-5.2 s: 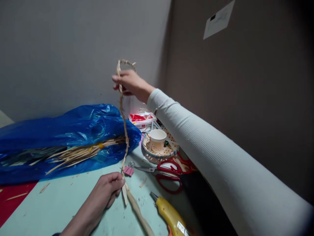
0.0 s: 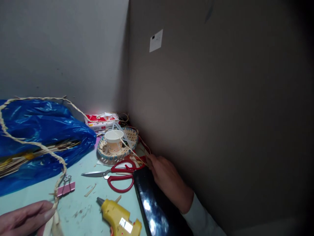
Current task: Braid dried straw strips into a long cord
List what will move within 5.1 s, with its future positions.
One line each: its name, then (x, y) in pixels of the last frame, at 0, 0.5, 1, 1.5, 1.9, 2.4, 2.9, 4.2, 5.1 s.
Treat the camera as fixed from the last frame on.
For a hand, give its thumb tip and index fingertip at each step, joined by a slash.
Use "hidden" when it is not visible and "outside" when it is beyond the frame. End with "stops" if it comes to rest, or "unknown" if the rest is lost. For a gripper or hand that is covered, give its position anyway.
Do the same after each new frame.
braided straw cord: hidden hidden (18, 145) (17, 150) (15, 150) (10, 154) (13, 151) (5, 154) (1, 154)
wide flat straw strip: hidden (161, 178) (168, 169) outside outside outside outside outside outside
thin hooked straw piece: (133, 152) (134, 186) stops
right hand: (152, 168)/(146, 161) (157, 154)/(151, 154) (159, 139)/(158, 134) (73, 193)/(78, 203) (52, 233)/outside (58, 231)/outside outside outside (53, 218)/(61, 215)

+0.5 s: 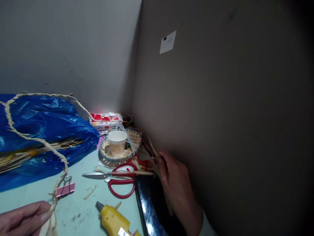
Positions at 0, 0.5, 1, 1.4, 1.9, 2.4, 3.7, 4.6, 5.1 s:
braided straw cord: hidden (24, 142) (22, 146) (20, 146) (15, 151) (18, 147) (10, 150) (5, 149) (4, 150)
wide flat straw strip: (164, 187) (173, 178) outside outside outside outside outside outside outside
right hand: (162, 160)/(155, 159) (165, 144)/(164, 139) (73, 197)/(78, 208) outside outside outside outside (51, 221)/(59, 218) (59, 216)/(62, 222)

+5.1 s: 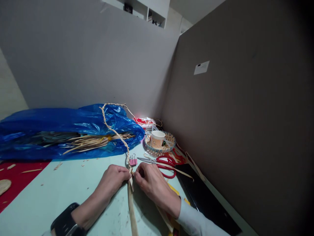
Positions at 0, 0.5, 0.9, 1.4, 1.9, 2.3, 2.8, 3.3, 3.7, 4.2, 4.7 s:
braided straw cord: (113, 130) (112, 131) (116, 132) (117, 133) (119, 134) (116, 134) (115, 132) (113, 130) stops
wide flat straw strip: (161, 211) (150, 222) (148, 223) (145, 224) (141, 225) (127, 215) (121, 205) (118, 204) (100, 206) hidden hidden
right hand: (138, 173)/(138, 178) (133, 179)/(132, 183) (133, 181)/(133, 185) (132, 189)/(132, 194) (134, 179)/(131, 182) (143, 157)/(139, 156) (136, 155)/(136, 156) (132, 160)/(132, 160) (133, 160)/(131, 161) (132, 161)/(131, 159) (131, 161)/(130, 159)

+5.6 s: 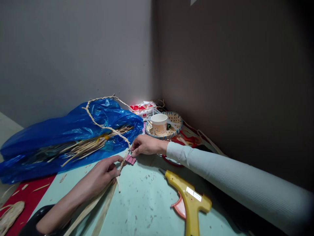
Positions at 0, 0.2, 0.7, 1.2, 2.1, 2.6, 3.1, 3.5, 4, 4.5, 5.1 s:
braided straw cord: (105, 128) (106, 127) (105, 128) (104, 128) (104, 127) (103, 127) (103, 127) (104, 128) (100, 132) (96, 134) (99, 135)
wide flat straw strip: (105, 210) (103, 210) (109, 210) (116, 213) (119, 206) (120, 206) (118, 211) (121, 211) (149, 224) (174, 230) (173, 230)
left hand: (122, 168)/(128, 163) (122, 167)/(126, 167) (123, 168)/(124, 169) (128, 169)/(126, 169) (124, 167)/(124, 171) (124, 168)/(128, 163) (121, 168)/(128, 159) (131, 170)/(137, 161) (137, 174)/(134, 162) (134, 178)/(130, 175) (126, 177)/(128, 190)
right hand: (133, 157)/(132, 154) (132, 157)/(132, 154) (132, 157)/(132, 154) (133, 157)/(133, 156) (129, 160)/(133, 155) (128, 157)/(132, 153) (128, 156)/(131, 154) (129, 157)/(131, 156) (133, 169)/(137, 177) (135, 177)/(132, 184) (133, 175)/(133, 181)

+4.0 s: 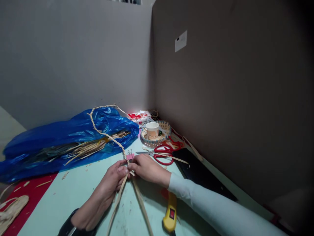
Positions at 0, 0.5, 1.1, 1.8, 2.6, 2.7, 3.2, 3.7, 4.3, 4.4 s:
wide flat straw strip: (142, 206) (160, 210) (159, 211) (158, 204) (165, 204) (169, 210) (154, 213) (139, 216) (122, 220) (126, 219)
left hand: (134, 168)/(131, 161) (131, 171)/(127, 171) (125, 171)/(126, 181) (131, 186)/(137, 184) (134, 174)/(133, 178) (133, 172)/(131, 179) unknown
right hand: (130, 165)/(133, 172) (131, 172)/(129, 178) (130, 171)/(130, 176) (131, 173)/(130, 179) (134, 174)/(132, 181) (135, 172)/(134, 179) (137, 179)/(133, 177) (127, 186)/(129, 188) (131, 173)/(131, 181) (131, 175)/(132, 181)

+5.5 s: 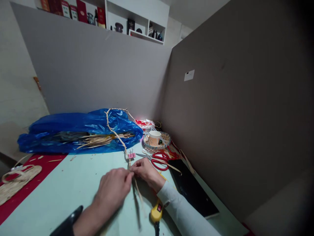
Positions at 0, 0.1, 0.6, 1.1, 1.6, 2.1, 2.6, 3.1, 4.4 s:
wide flat straw strip: (116, 203) (115, 203) (111, 203) (115, 205) (111, 201) (111, 206) (108, 205) hidden hidden
left hand: (130, 174)/(130, 182) (127, 167)/(127, 175) (134, 168)/(129, 175) (128, 171)/(124, 175) (130, 169)/(123, 175) (132, 172)/(128, 179) (130, 171)/(124, 181) (127, 173)/(128, 179) (131, 174)/(125, 180)
right hand: (130, 170)/(130, 175) (130, 170)/(130, 175) (131, 171)/(131, 176) (135, 173)/(134, 176) (126, 184)/(126, 183) (128, 169)/(127, 178) (129, 170)/(127, 176) (132, 171)/(128, 175) (134, 172)/(132, 175)

